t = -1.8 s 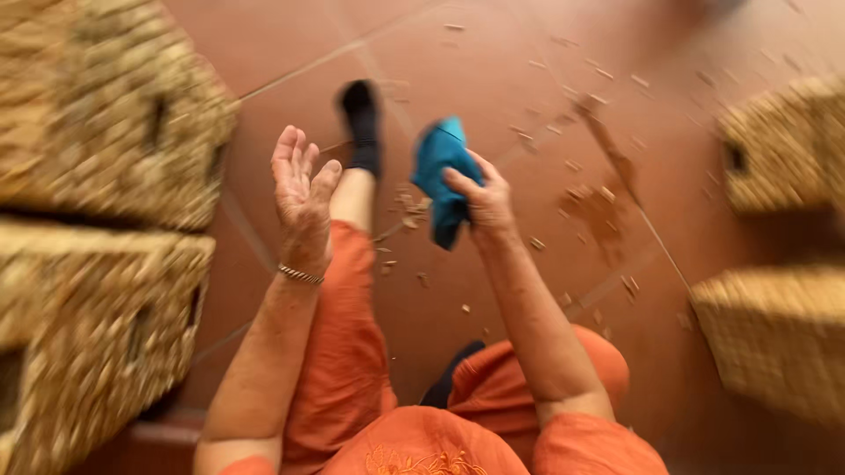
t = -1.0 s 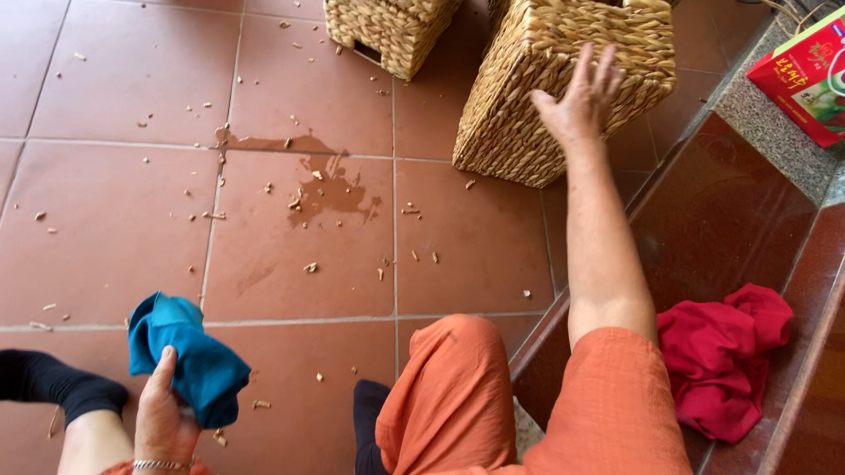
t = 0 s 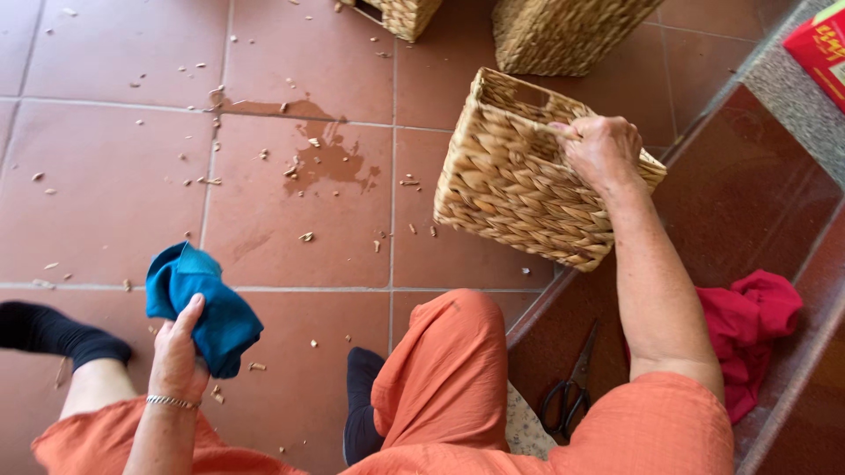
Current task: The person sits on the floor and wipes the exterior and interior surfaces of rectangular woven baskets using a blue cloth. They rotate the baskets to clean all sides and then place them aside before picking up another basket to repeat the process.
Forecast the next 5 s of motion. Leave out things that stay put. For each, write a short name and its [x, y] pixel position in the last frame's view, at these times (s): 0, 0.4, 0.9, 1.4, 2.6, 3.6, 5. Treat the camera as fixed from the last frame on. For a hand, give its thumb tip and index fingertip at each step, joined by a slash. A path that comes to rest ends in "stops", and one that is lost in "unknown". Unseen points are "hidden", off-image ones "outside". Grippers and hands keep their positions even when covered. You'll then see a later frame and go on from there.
blue cloth: [203, 303] [157, 288] outside [45, 366] [254, 329] [268, 94] [339, 96]
rectangular woven basket: [535, 172] [396, 167] [216, 228] [60, 306] [60, 306] [205, 286] [256, 272]
left hand: [197, 299]/[201, 289] [120, 288]/[139, 272] outside [60, 396]/[8, 352] [277, 346]/[254, 299] [261, 322]/[220, 287] [270, 325]/[248, 280]
right hand: [554, 125]/[571, 148] [418, 117]/[419, 126] [280, 216]/[274, 211] [267, 243]/[279, 189] [295, 369]/[285, 299] [271, 125]/[283, 91] [340, 120]/[355, 101]

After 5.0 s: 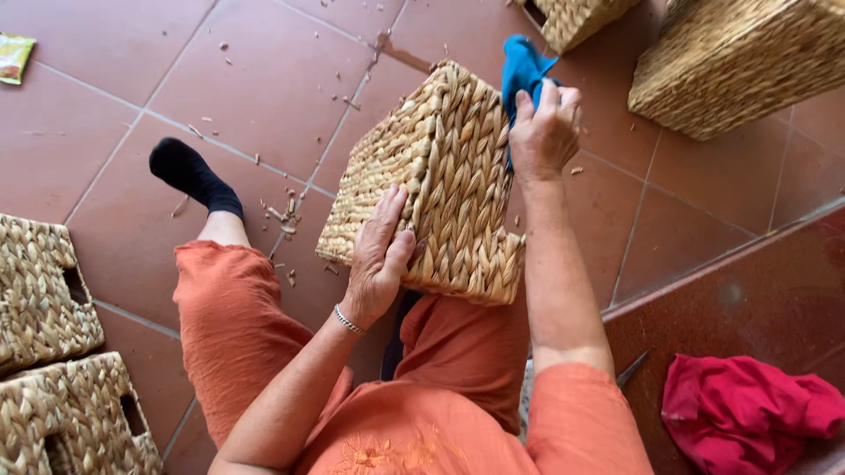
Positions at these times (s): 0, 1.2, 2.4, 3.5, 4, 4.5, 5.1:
blue cloth: [524, 77] [400, 227] [468, 80] [380, 197] [487, 89] [423, 157] [350, 209]
rectangular woven basket: [429, 185] [428, 156] [407, 170] [391, 150] [378, 157] [388, 151] [386, 129]
left hand: [403, 237]/[399, 193] [347, 211]/[365, 183] [329, 195]/[338, 160] [282, 177]/[295, 150] [282, 175]/[293, 149] [292, 174]/[302, 148] [294, 173]/[318, 147]
right hand: [515, 96]/[535, 85] [418, 263]/[419, 236] [463, 107]/[480, 97] [397, 237]/[403, 215] [480, 103]/[499, 93] [430, 194]/[440, 175] [373, 238]/[368, 218]

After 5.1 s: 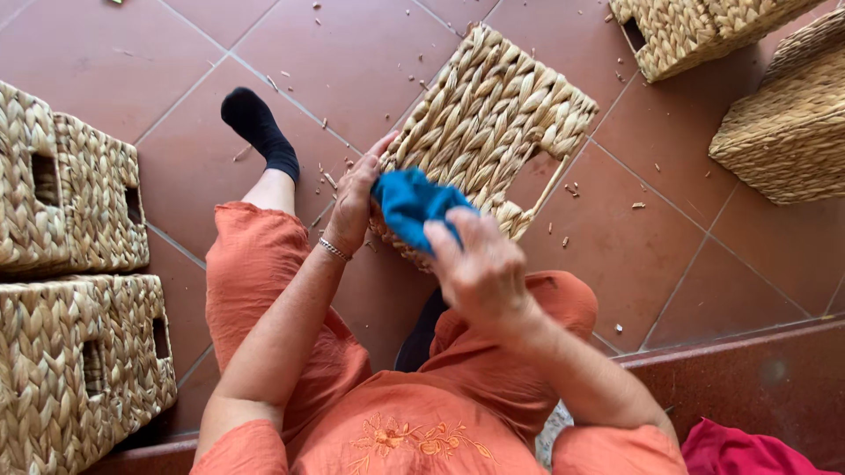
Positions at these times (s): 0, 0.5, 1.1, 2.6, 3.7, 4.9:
blue cloth: [420, 207] [569, 54] [481, 167] [385, 239] [545, 167] [335, 283]
rectangular woven basket: [486, 139] [475, 163] [390, 251] [434, 226] [424, 230] [439, 227]
left hand: [369, 155]/[396, 134] [373, 172]/[392, 147] [257, 272]/[289, 258] [299, 257]/[297, 243] [291, 254]/[298, 242] [287, 254]/[298, 241]
right hand: [434, 240]/[437, 221] [573, 48]/[594, 42] [492, 184]/[495, 162] [416, 260]/[408, 245] [527, 189]/[542, 183] [349, 312]/[343, 294]

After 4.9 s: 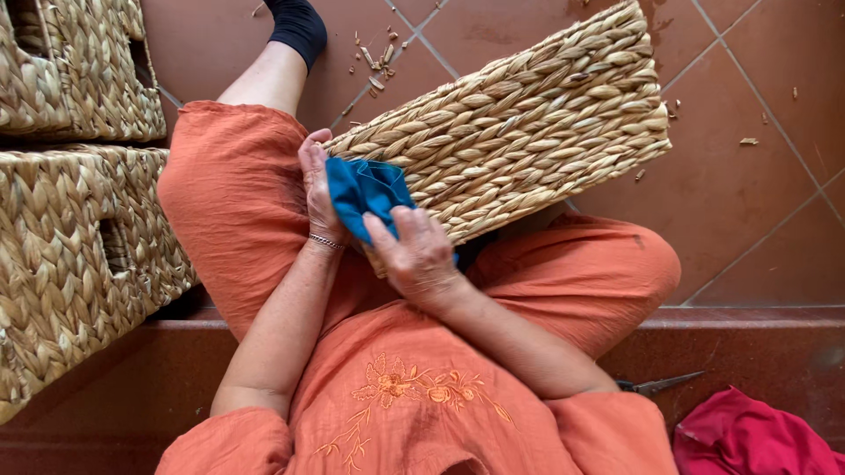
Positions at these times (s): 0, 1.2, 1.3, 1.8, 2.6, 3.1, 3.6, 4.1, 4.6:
blue cloth: [367, 195] [610, 102] [612, 96] [404, 141] [361, 132] [655, 14] [473, 155] [430, 193] [669, 107]
rectangular woven basket: [502, 139] [472, 147] [473, 144] [499, 132] [496, 139] [469, 145] [483, 144] [484, 140] [474, 138]
left hand: [313, 146]/[327, 130] [426, 198]/[424, 196] [419, 196]/[416, 195] [325, 168]/[307, 137] [344, 163]/[305, 134] [333, 161]/[308, 136] [319, 163]/[301, 138] [309, 156]/[295, 131] [311, 155]/[301, 127]
right hand: [380, 231]/[376, 210] [590, 133]/[613, 113] [590, 133]/[612, 111] [422, 183]/[417, 162] [397, 162]/[392, 145] [623, 41]/[646, 35] [500, 192]/[498, 174] [442, 227]/[441, 213] [633, 134]/[661, 122]

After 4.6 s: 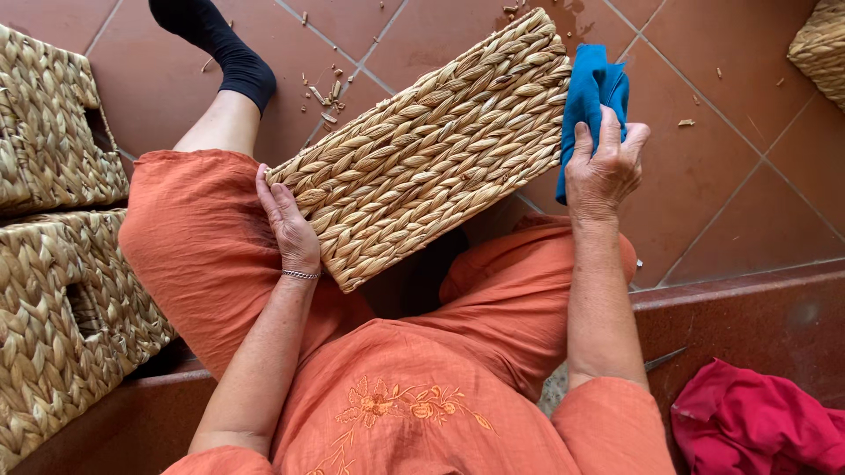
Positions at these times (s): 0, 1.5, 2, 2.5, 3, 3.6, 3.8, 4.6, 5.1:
blue cloth: [593, 99] [551, 61] [316, 205] [548, 46] [436, 102] [336, 192] [465, 93] [535, 127] [458, 184]
rectangular woven basket: [422, 152] [421, 151] [444, 149] [433, 156] [434, 152] [454, 164] [450, 169] [474, 184] [481, 180]
left hand: [272, 189]/[260, 165] [283, 188]/[273, 167] [276, 196]/[269, 170] [285, 187]/[275, 166] [291, 190]/[277, 171] [341, 232]/[298, 207] [352, 238]/[306, 210] [386, 259]/[345, 217] [346, 215]/[325, 201]
right hand: [567, 128]/[589, 113] [545, 97]/[555, 80] [345, 231]/[333, 219] [519, 87]/[528, 68] [462, 135]/[458, 112] [364, 223]/[350, 201] [481, 118]/[478, 93] [544, 155]/[551, 132] [474, 216]/[478, 191]

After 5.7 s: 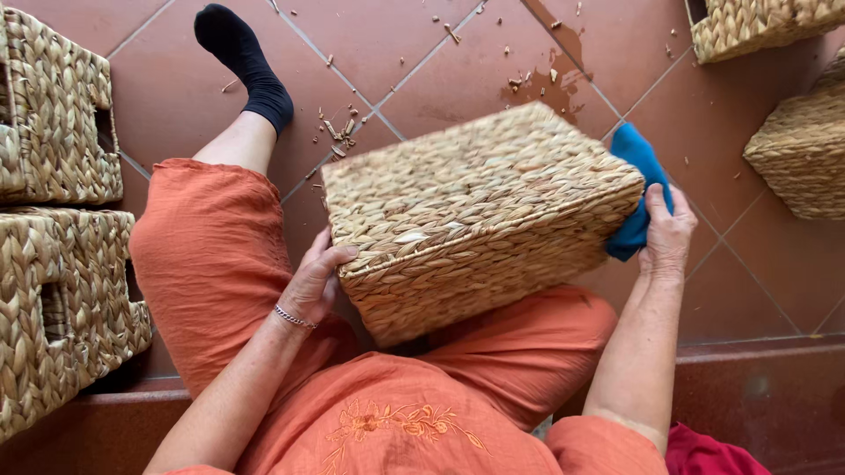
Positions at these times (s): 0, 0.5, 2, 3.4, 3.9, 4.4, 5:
blue cloth: [638, 182] [623, 192] [537, 196] [396, 234] [499, 146] [557, 120] [362, 144]
rectangular woven basket: [475, 222] [460, 182] [457, 178] [456, 184] [463, 179] [462, 184] [469, 183]
left hand: [351, 251]/[351, 217] [375, 244]/[353, 200] [349, 211]/[347, 204] [347, 212]/[344, 199] [356, 214]/[348, 204] [362, 218]/[355, 206] [355, 219]/[349, 205]
right hand: [654, 181]/[652, 174] [619, 195]/[634, 188] [534, 215]/[543, 207] [420, 254]/[419, 246] [478, 179]/[486, 161] [547, 131]/[562, 115] [399, 168]/[384, 155]

